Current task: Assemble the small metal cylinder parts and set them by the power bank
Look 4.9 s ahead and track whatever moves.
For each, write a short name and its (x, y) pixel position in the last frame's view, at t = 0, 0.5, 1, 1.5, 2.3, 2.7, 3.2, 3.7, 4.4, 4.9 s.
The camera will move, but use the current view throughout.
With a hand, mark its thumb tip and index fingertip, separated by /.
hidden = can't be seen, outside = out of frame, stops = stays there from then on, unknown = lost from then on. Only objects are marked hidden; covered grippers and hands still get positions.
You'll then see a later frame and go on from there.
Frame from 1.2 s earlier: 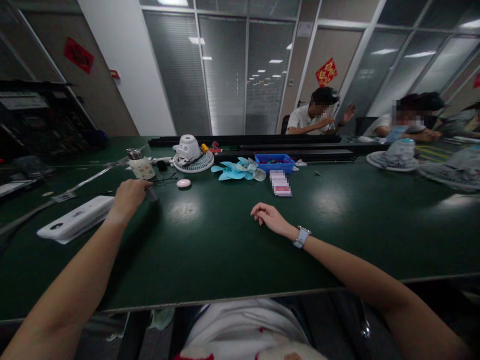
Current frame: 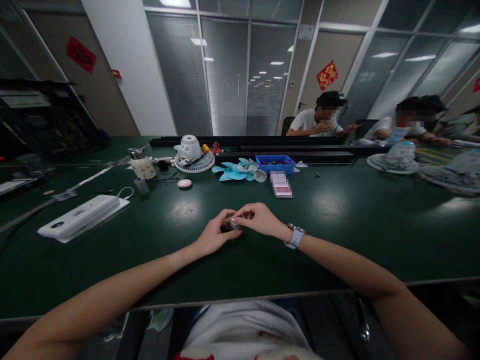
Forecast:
small metal cylinder: (233, 223) (231, 218) (169, 190) (162, 191) (150, 192) (150, 192) (150, 192) (150, 193) (228, 219) (234, 227)
left hand: (241, 233)/(238, 217) (236, 226)/(235, 212) (178, 191)/(171, 185) (187, 187)/(175, 171) (201, 192)/(204, 190) (149, 184)/(148, 179) (147, 182)/(141, 182) (150, 184)/(143, 185) (234, 231)/(232, 210) (242, 239)/(239, 215)
right hand: (233, 221)/(232, 221) (246, 232)/(244, 231) (246, 235)/(244, 231) (245, 235)/(243, 231) (251, 214)/(249, 214) (251, 216)/(249, 214) (251, 216)/(249, 215) (250, 216)/(249, 215) (248, 217)/(245, 213) (234, 224)/(232, 221)

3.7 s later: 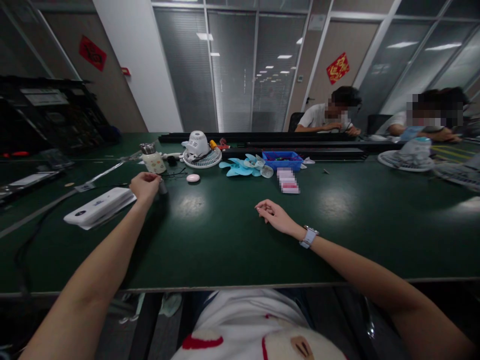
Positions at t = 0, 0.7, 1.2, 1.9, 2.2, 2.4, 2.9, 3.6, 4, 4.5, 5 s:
small metal cylinder: (162, 186) (237, 211) (243, 219) (245, 216) (222, 198) (188, 187) (156, 185) stops
left hand: (161, 178)/(155, 178) (242, 223)/(240, 203) (250, 231)/(247, 208) (248, 228)/(246, 208) (227, 206)/(225, 194) (194, 191)/(188, 183) (166, 177)/(153, 172) (248, 226)/(255, 225) (179, 177)/(181, 173) (151, 179)/(153, 175) (150, 180)/(152, 175)
right hand: (258, 210)/(256, 209) (256, 210)/(252, 206) (242, 216)/(240, 213) (251, 214)/(250, 214) (250, 224)/(250, 223) (251, 224)/(251, 223) (251, 218)/(249, 219) (261, 200)/(256, 204) (260, 201)/(256, 204) stops

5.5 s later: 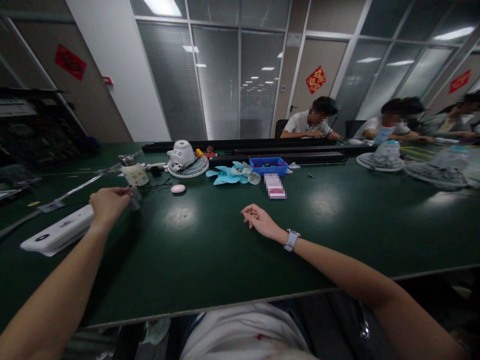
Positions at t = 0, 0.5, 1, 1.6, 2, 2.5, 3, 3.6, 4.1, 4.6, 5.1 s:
small metal cylinder: (134, 201) (146, 203) (225, 230) (230, 235) (227, 226) (153, 198) (137, 201) stops
tiny dark metal screw: hidden hidden hidden hidden (238, 214) (238, 222) (238, 230) hidden hidden hidden hidden
left hand: (130, 197)/(126, 192) (153, 197)/(142, 194) (232, 241)/(231, 214) (235, 246)/(232, 217) (231, 235)/(228, 211) (162, 196)/(158, 192) (185, 197)/(177, 188) (229, 235)/(239, 232) (144, 188)/(144, 184) (133, 190)/(133, 187) (134, 194)/(135, 189)
right hand: (243, 214)/(242, 214) (243, 215)/(242, 214) (230, 227)/(227, 227) (231, 234)/(230, 234) (238, 214)/(237, 215) (235, 232)/(233, 231) (248, 215)/(241, 222) stops

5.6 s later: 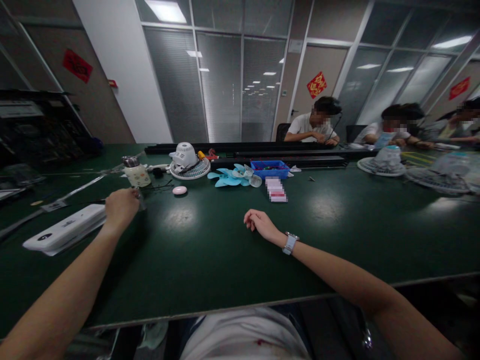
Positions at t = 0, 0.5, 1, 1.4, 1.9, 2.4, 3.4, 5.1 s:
small metal cylinder: (140, 202) (140, 201) (215, 218) (230, 235) (221, 221) (146, 198) (140, 201) (140, 201)
left hand: (137, 197)/(137, 192) (147, 199)/(138, 193) (219, 225)/(219, 203) (234, 244)/(234, 215) (226, 229)/(223, 206) (155, 197)/(146, 193) (227, 234)/(235, 234) (139, 192)/(136, 188)
right hand: (250, 217)/(245, 223) (250, 218)/(245, 223) (244, 218)/(237, 219) (229, 234)/(227, 231) (236, 227)/(234, 225) (235, 238)/(231, 234) (244, 216)/(241, 216) outside

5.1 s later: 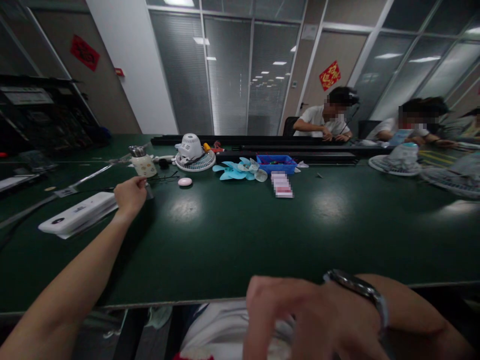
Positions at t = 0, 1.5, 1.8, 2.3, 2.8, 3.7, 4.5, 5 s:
small metal cylinder: (149, 191) (232, 225) (235, 227) (214, 204) (146, 190) stops
left hand: (146, 182)/(143, 178) (239, 235)/(236, 206) (240, 235)/(238, 207) (219, 208)/(213, 190) (153, 189)/(138, 183) (227, 220)/(236, 219) (146, 184)/(146, 179) (150, 185)/(146, 185)
right hand: outside (233, 224)/(232, 221) (234, 221)/(234, 222) (239, 226)/(240, 225) (246, 216)/(241, 218) (256, 209)/(260, 218) stops

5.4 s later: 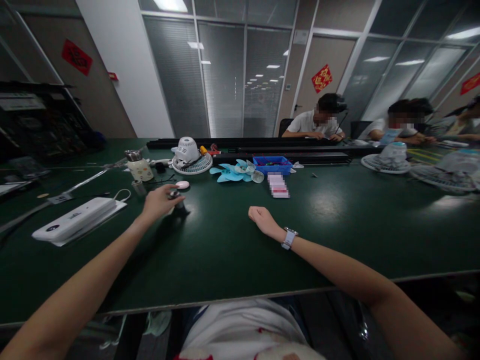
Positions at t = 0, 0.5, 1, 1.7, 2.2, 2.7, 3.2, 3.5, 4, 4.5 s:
small metal cylinder: (174, 195) (233, 231) (235, 231) (197, 201) (149, 192) (150, 197) stops
left hand: (185, 198)/(178, 189) (239, 240)/(236, 209) (240, 240)/(237, 210) (204, 203)/(200, 193) (161, 192)/(143, 186) (241, 239)/(250, 230) (216, 210)/(220, 209) (161, 186)/(156, 188) (153, 187)/(146, 191) (149, 186)/(142, 191)
right hand: (251, 211)/(255, 220) (233, 229)/(232, 224) (233, 225)/(233, 226) (236, 236)/(238, 234) (242, 220)/(237, 222) (249, 210)/(245, 212) stops

